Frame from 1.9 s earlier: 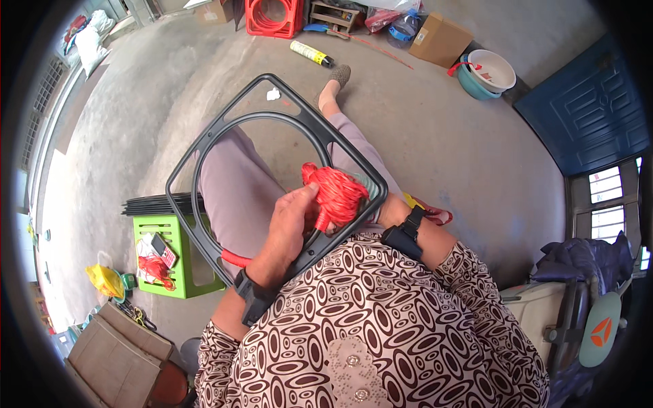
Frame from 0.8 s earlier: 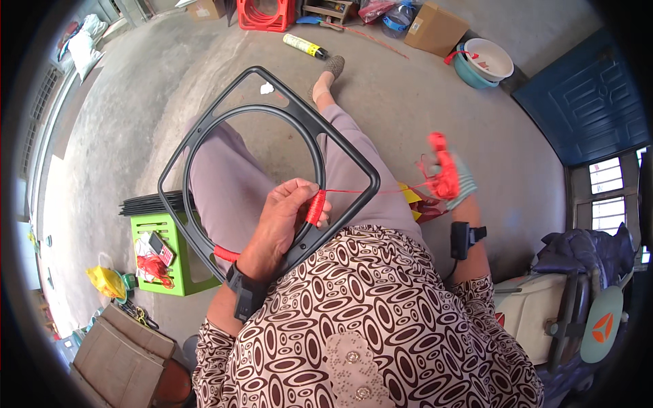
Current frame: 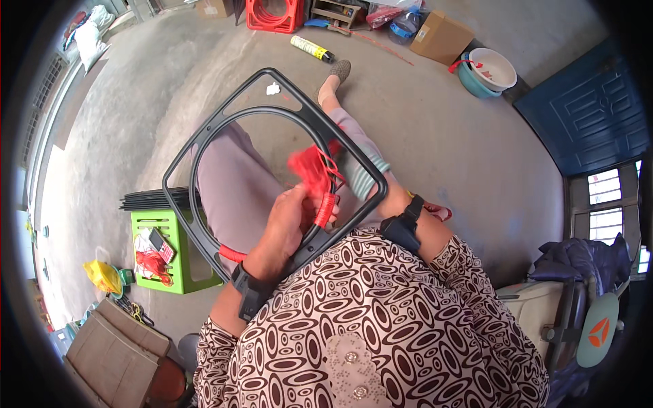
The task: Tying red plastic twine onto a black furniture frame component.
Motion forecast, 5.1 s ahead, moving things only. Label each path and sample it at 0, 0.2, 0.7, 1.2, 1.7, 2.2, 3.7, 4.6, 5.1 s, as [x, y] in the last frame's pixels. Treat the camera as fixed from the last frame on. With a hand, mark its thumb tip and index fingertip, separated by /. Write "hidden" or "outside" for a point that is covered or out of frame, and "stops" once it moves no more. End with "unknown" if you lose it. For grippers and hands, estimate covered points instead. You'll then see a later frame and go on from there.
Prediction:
black plastic frame: [266, 181] [264, 182] [264, 182] [265, 180] [265, 181] [262, 180] [250, 186] stops
bundle of red plastic twine: [314, 170] [359, 148] [469, 190] [362, 193] [336, 183] [442, 168] [425, 181] [391, 192] [383, 187]
left hand: [311, 186]/[328, 194] [314, 187]/[331, 195] [318, 184]/[328, 194] [321, 189]/[323, 195] [308, 178]/[324, 187] [313, 181]/[329, 193] [293, 177]/[298, 184] [341, 200]/[344, 190] [339, 197]/[343, 196]
right hand: [338, 137]/[326, 147] [395, 132]/[380, 138] [484, 160]/[471, 163] [375, 176]/[364, 172] [333, 144]/[322, 144] [457, 144]/[438, 144] [448, 154]/[430, 156] [412, 136]/[380, 157] [383, 183]/[381, 159]

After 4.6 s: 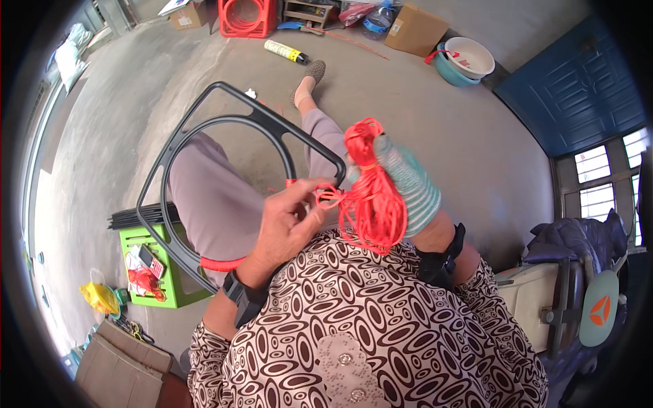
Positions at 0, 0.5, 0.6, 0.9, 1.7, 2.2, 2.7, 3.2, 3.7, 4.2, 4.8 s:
bundle of red plastic twine: [371, 189] [363, 184] [355, 184] [346, 188] [340, 199] [342, 199] [343, 200] [342, 202] [342, 204] [356, 189] [355, 187]
left hand: [321, 201]/[324, 190] [319, 197]/[323, 196] [322, 200]/[325, 193] [312, 196]/[318, 194] [310, 196]/[314, 195] [321, 202]/[319, 198] [314, 198]/[311, 198] [310, 195]/[313, 197] [315, 200]/[316, 202] [306, 189]/[311, 189] [323, 200]/[325, 192]
right hand: [386, 129]/[356, 153] [363, 180]/[359, 156] [348, 185]/[349, 159] [340, 190]/[343, 162] [330, 195]/[337, 179] [333, 180]/[332, 177] [330, 190]/[331, 182] [327, 201]/[340, 195] [332, 205]/[341, 200] [368, 158]/[360, 159] [369, 148]/[350, 151]

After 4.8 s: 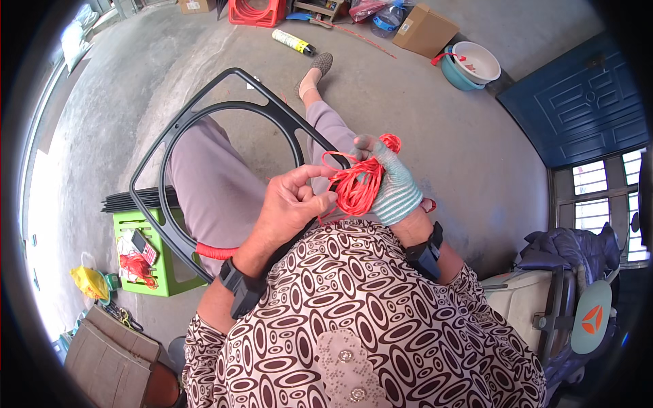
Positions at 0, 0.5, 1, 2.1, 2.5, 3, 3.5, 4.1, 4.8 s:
black plastic frame: [235, 180] [235, 180] [234, 179] [244, 173] [252, 172] [250, 173] stops
bundle of red plastic twine: [363, 181] [344, 190] [409, 170] [408, 183] [317, 185] [337, 132] [464, 164] [425, 177] [318, 173]
left hand: [330, 192]/[331, 184] [309, 185]/[314, 187] [314, 188]/[317, 170] [304, 179]/[306, 189] [310, 184]/[316, 192] [292, 174]/[316, 186] [290, 167]/[319, 188] [303, 178]/[307, 184] [294, 172]/[310, 184]
right hand: [380, 142]/[360, 144] [357, 145]/[337, 159] [430, 134]/[416, 138] [411, 178]/[408, 174] [323, 162]/[311, 153] [345, 115]/[330, 120] [476, 153]/[466, 147] [436, 159]/[425, 156] [325, 155]/[317, 156]

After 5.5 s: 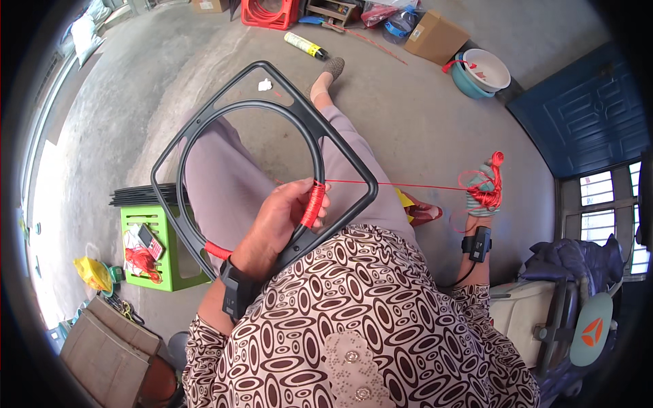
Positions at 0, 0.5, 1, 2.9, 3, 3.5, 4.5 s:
bundle of red plastic twine: [489, 186] [366, 190] [329, 180] [360, 135] [373, 137] [475, 181] [322, 183]
left hand: [309, 181]/[323, 187] [311, 182]/[315, 187] [303, 170]/[321, 179] [302, 178]/[320, 188] [302, 179]/[320, 190] [315, 172]/[319, 180] [325, 182]/[318, 195]
right hand: [483, 162]/[475, 156] [369, 181]/[360, 176] [327, 155]/[315, 162] [383, 118]/[363, 121] [398, 114]/[376, 117] [483, 153]/[472, 153] [333, 157]/[320, 169]

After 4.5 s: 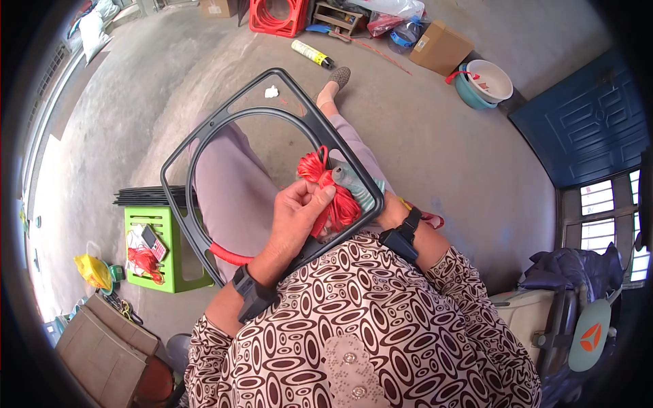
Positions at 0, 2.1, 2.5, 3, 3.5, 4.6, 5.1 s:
bundle of red plastic twine: [329, 191] [329, 184] [440, 187] [441, 205] [466, 198] [337, 191] [436, 164]
left hand: [331, 191]/[324, 203] [309, 176]/[328, 186] [319, 188]/[335, 195] [324, 193]/[332, 203] [330, 188]/[333, 195] [314, 184]/[328, 192] [317, 188]/[333, 197]
right hand: [339, 166]/[326, 177] [349, 164]/[336, 162] [443, 164]/[431, 159] [455, 172]/[441, 179] [482, 193]/[475, 191] [343, 175]/[325, 189] [452, 147]/[441, 144]

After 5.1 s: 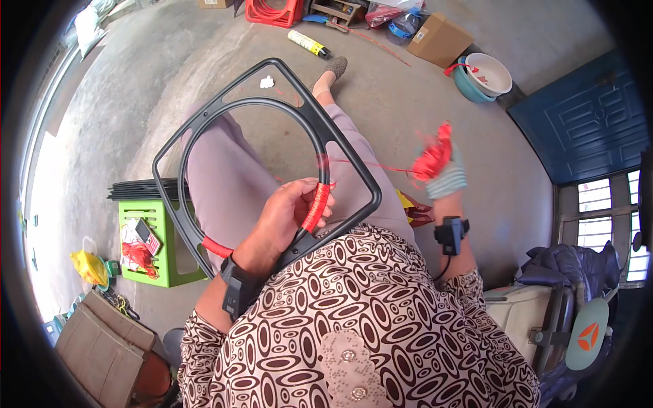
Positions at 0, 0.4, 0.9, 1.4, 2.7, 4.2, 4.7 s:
bundle of red plastic twine: [434, 156] [482, 183] [348, 182] [325, 180] [339, 189] [419, 178] [320, 180]
left hand: [311, 178]/[328, 188] [315, 174]/[321, 183] [318, 181]/[318, 187] [306, 174]/[324, 184] [309, 185]/[311, 189] stops
right hand: [451, 139]/[439, 135] [490, 168]/[483, 168] [349, 175]/[333, 162] [347, 159]/[330, 159] [339, 191]/[326, 171] [433, 159]/[418, 159] [328, 174]/[316, 166]

